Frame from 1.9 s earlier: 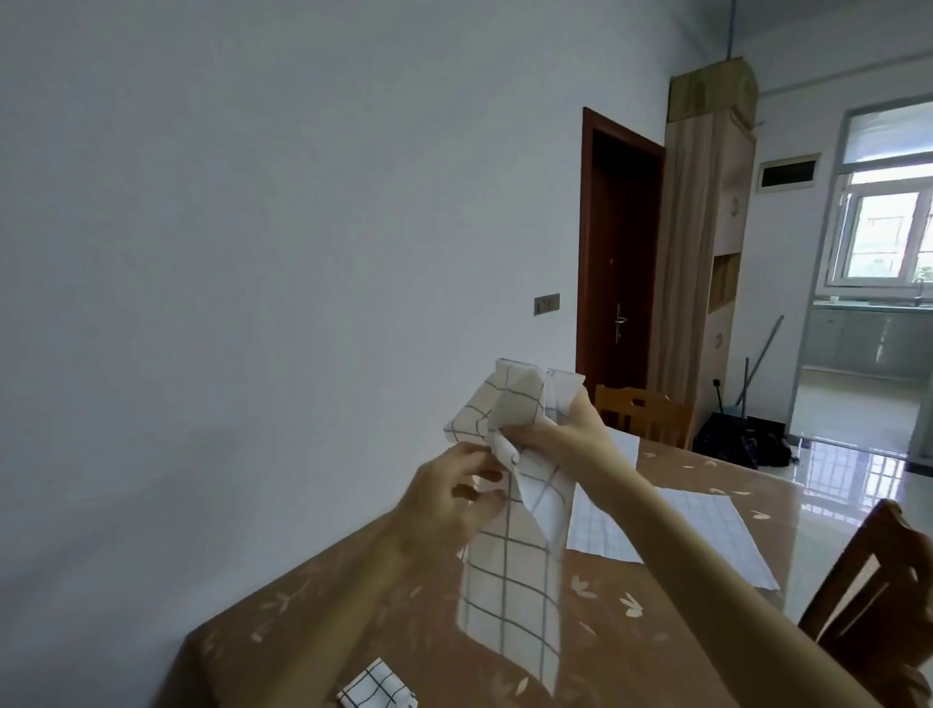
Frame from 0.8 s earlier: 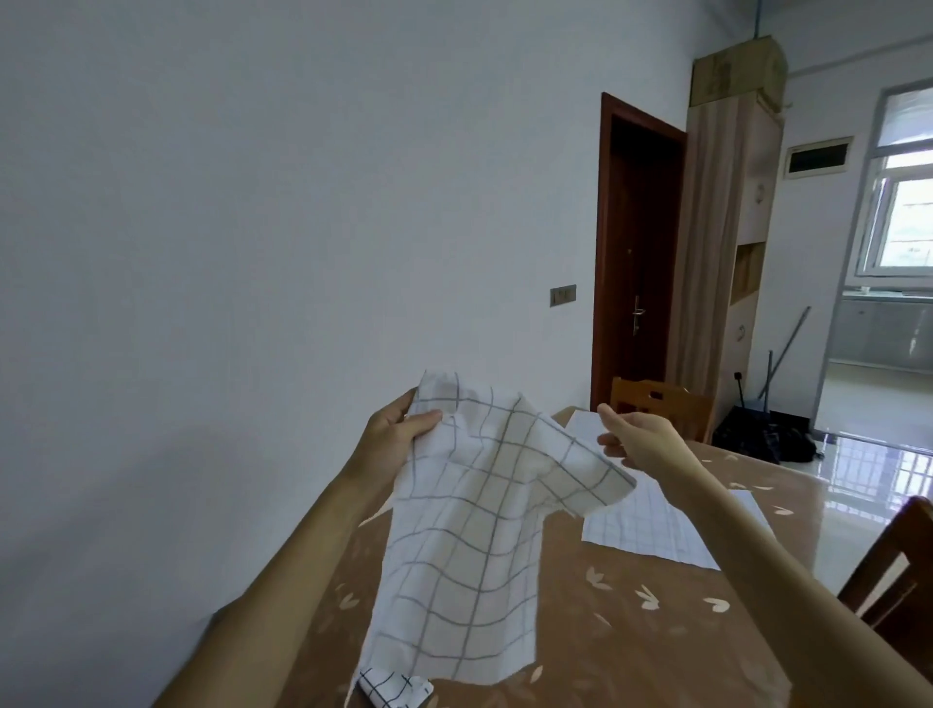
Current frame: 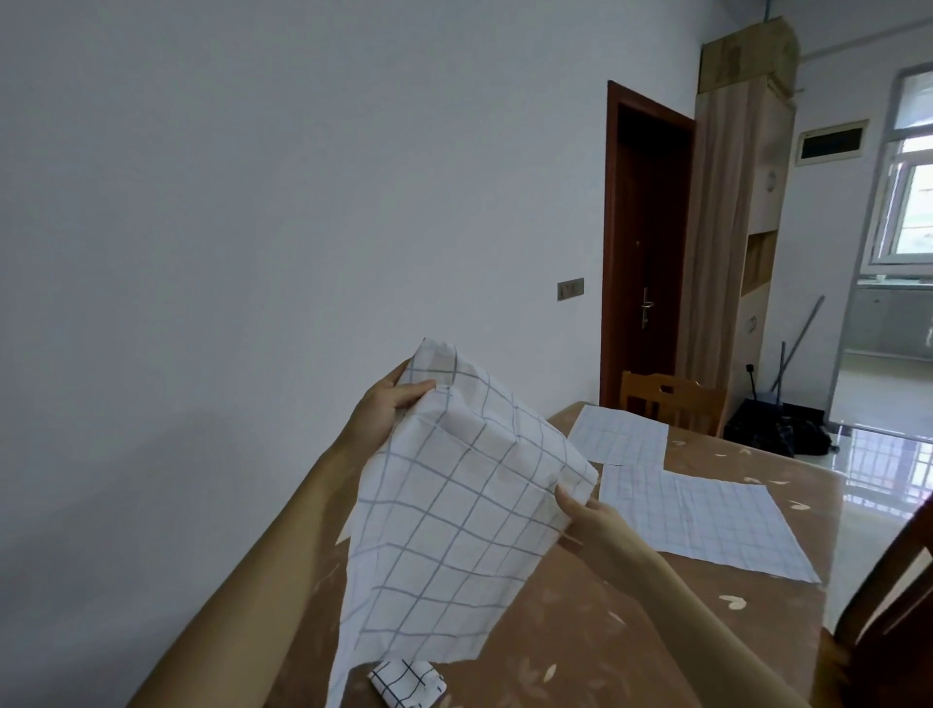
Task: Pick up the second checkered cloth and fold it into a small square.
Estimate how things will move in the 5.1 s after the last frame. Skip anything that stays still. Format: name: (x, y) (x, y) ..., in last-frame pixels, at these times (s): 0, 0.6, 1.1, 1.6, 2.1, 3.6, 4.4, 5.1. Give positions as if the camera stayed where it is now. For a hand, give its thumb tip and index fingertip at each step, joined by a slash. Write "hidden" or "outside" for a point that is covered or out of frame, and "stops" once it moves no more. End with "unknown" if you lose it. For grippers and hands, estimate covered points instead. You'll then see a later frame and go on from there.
white checkered cloth: (455, 511) (509, 515) (492, 504) (485, 501) (505, 518) (488, 543) (487, 504) (504, 505)
left hand: (433, 380)/(444, 357) (421, 440)/(424, 411) (352, 437)/(387, 436) (345, 411)/(387, 418) (401, 455)/(394, 413) (506, 416)/(500, 419) (431, 391)/(429, 387) (441, 393)/(431, 417)
right hand: (553, 489)/(543, 494) (593, 440)/(585, 431) (625, 465)/(607, 467) (609, 417)/(580, 430) (586, 419)/(586, 360) (530, 370)/(521, 370) (563, 429)/(553, 433) (574, 389)/(568, 429)

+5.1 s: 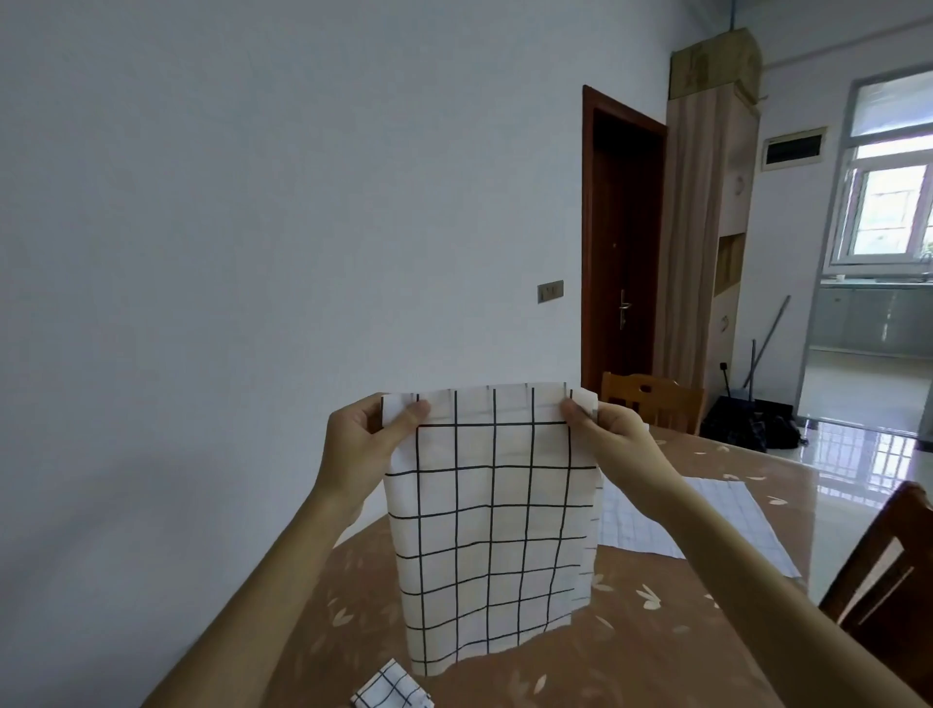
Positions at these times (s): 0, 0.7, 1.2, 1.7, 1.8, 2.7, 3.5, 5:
white checkered cloth: (493, 518) (503, 524) (500, 518) (507, 542) (512, 555) (508, 523) (502, 526) (514, 535)
left hand: (424, 402)/(413, 427) (423, 400)/(414, 409) (413, 378)/(407, 411) (445, 383)/(462, 391) (463, 389)/(479, 392) (478, 405)/(505, 411) (485, 395)/(474, 431) (446, 425)/(467, 417)
right hand: (563, 395)/(556, 435) (555, 396)/(553, 419) (576, 368)/(569, 404) (541, 364)/(526, 403) (522, 367)/(508, 405) (530, 350)/(511, 367) (526, 364)/(538, 412) (559, 429)/(527, 422)

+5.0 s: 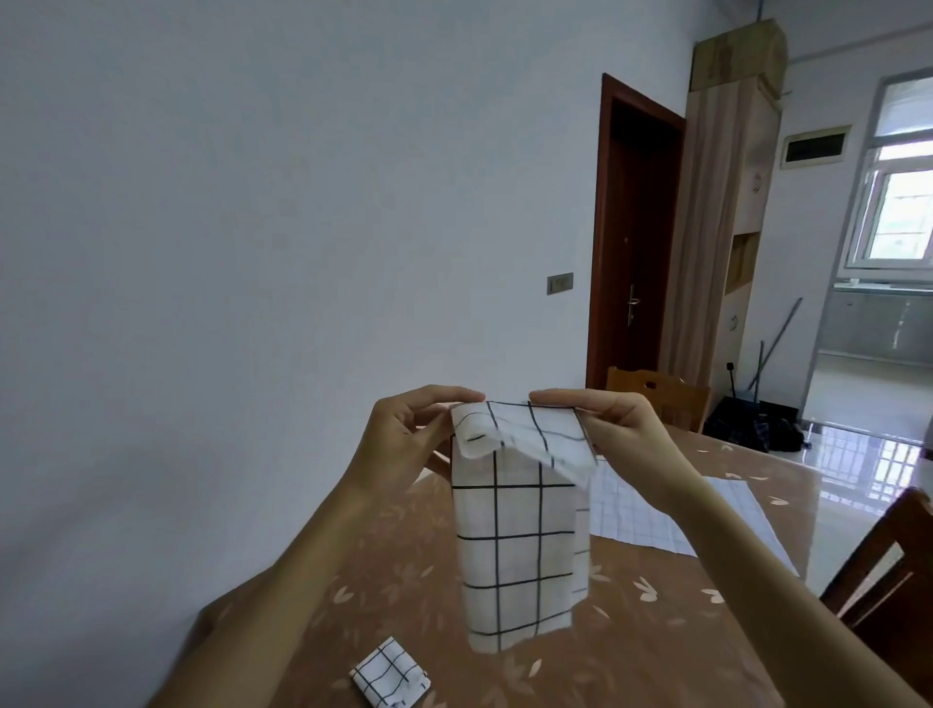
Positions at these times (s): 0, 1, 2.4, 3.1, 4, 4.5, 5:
white checkered cloth: (520, 518) (514, 493) (520, 490) (512, 461) (527, 459) (522, 467) (526, 502)
left hand: (456, 408)/(478, 401) (489, 422)/(477, 421) (464, 437)/(486, 427) (478, 430)/(466, 405) (503, 448)/(510, 454) (484, 478)/(485, 451) (445, 490)/(480, 509)
right hand: (569, 416)/(538, 407) (539, 414)/(522, 425) (576, 447)/(538, 423) (572, 410)/(538, 416) (537, 461)/(526, 452) (544, 476)/(533, 485) (570, 498)/(561, 502)

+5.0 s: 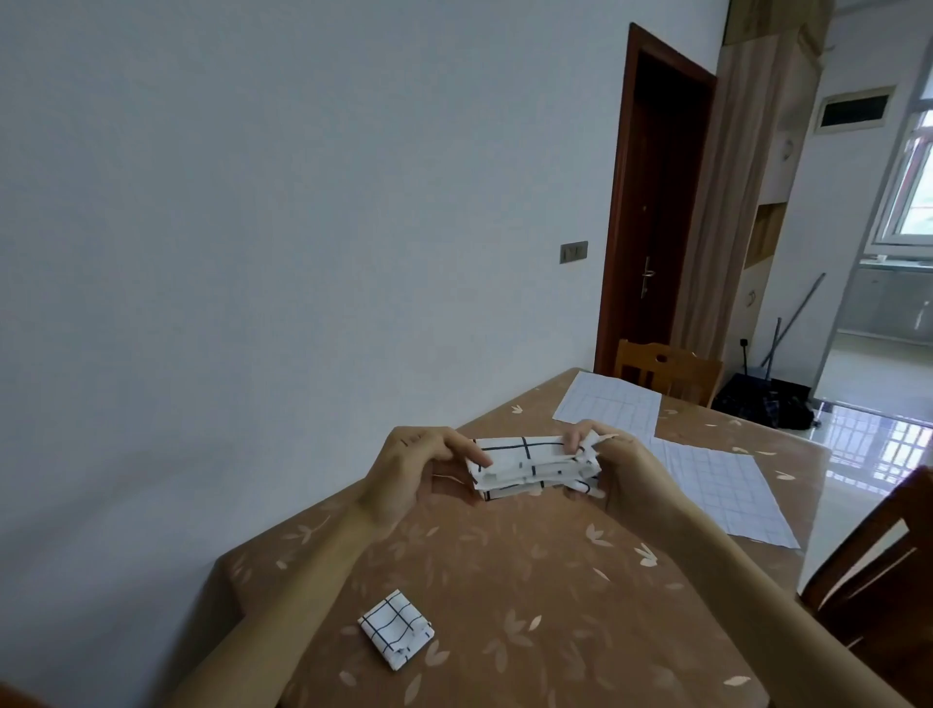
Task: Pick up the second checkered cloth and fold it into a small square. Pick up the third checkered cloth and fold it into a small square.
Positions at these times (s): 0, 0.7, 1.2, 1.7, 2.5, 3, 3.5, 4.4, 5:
white checkered cloth: (534, 463) (522, 482) (519, 494) (524, 524) (605, 661) outside (633, 684) (642, 662) (651, 657)
left hand: (452, 448)/(487, 468) (514, 487)/(516, 457) (495, 467)/(505, 463) (515, 512)/(537, 524) (569, 627)/(564, 609) (649, 687)/(644, 698) (631, 674)/(600, 653) (634, 660)/(616, 642) (714, 698)/(705, 681)
right hand: (578, 461)/(568, 463) (531, 490)/(541, 415) (523, 505)/(527, 464) (547, 510)/(581, 552) (617, 620)/(622, 598) (665, 636)/(691, 667) (645, 645)/(633, 625) (671, 624)/(653, 618) (790, 658)/(773, 615)

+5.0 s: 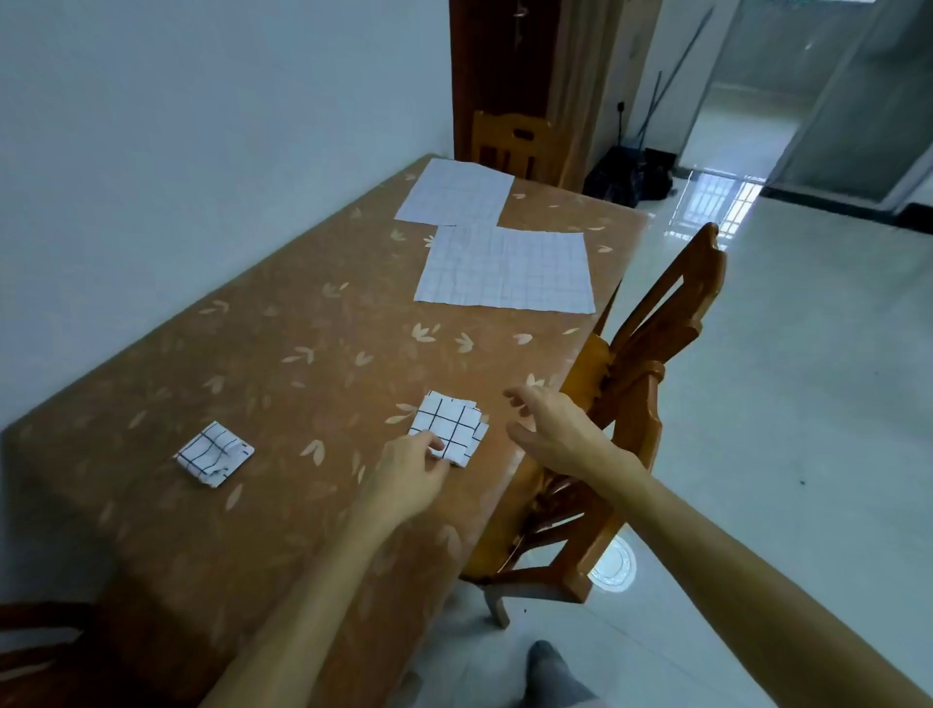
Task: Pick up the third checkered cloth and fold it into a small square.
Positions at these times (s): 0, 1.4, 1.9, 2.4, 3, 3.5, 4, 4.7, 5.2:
white checkered cloth: (506, 267) (506, 267) (506, 267) (506, 267) (515, 269) (559, 252) (589, 190) (559, 204) (532, 204)
left hand: (441, 458)/(442, 446) (668, 300)/(661, 295) (611, 291)/(602, 284) (600, 331)/(597, 315) (587, 297)/(589, 297) (615, 189)/(613, 190) (586, 169)/(551, 172) (600, 136)/(567, 138) (551, 128)/(539, 113)
right hand: (504, 416)/(504, 384) (733, 272)/(720, 262) (653, 254)/(639, 249) (636, 254)/(619, 255) (639, 259)/(624, 261) (621, 212)/(621, 208) (642, 109)/(644, 90) (623, 112)/(609, 109) (611, 126)/(608, 124)

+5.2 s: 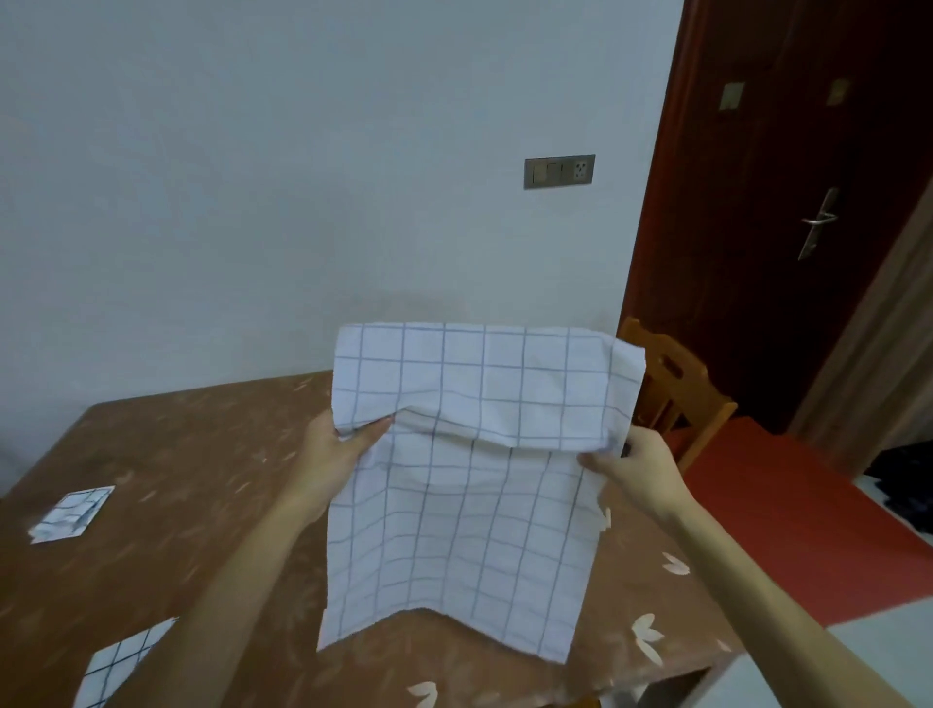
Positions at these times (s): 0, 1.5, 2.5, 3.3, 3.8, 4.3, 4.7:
white checkered cloth: (474, 482) (473, 485) (475, 509) (472, 488) (487, 479) (479, 476) (498, 478)
left hand: (388, 420)/(381, 393) (297, 417)/(333, 433) (481, 428)/(471, 398) (451, 430)/(432, 405) (440, 413)/(424, 387) (433, 405)/(398, 340) (437, 439)/(428, 411)
right hand: (584, 456)/(581, 448) (650, 418)/(611, 431) (521, 422)/(535, 359) (554, 420)/(555, 406) (553, 407)/(557, 378) (562, 387)/(571, 420) (571, 379)/(563, 382)

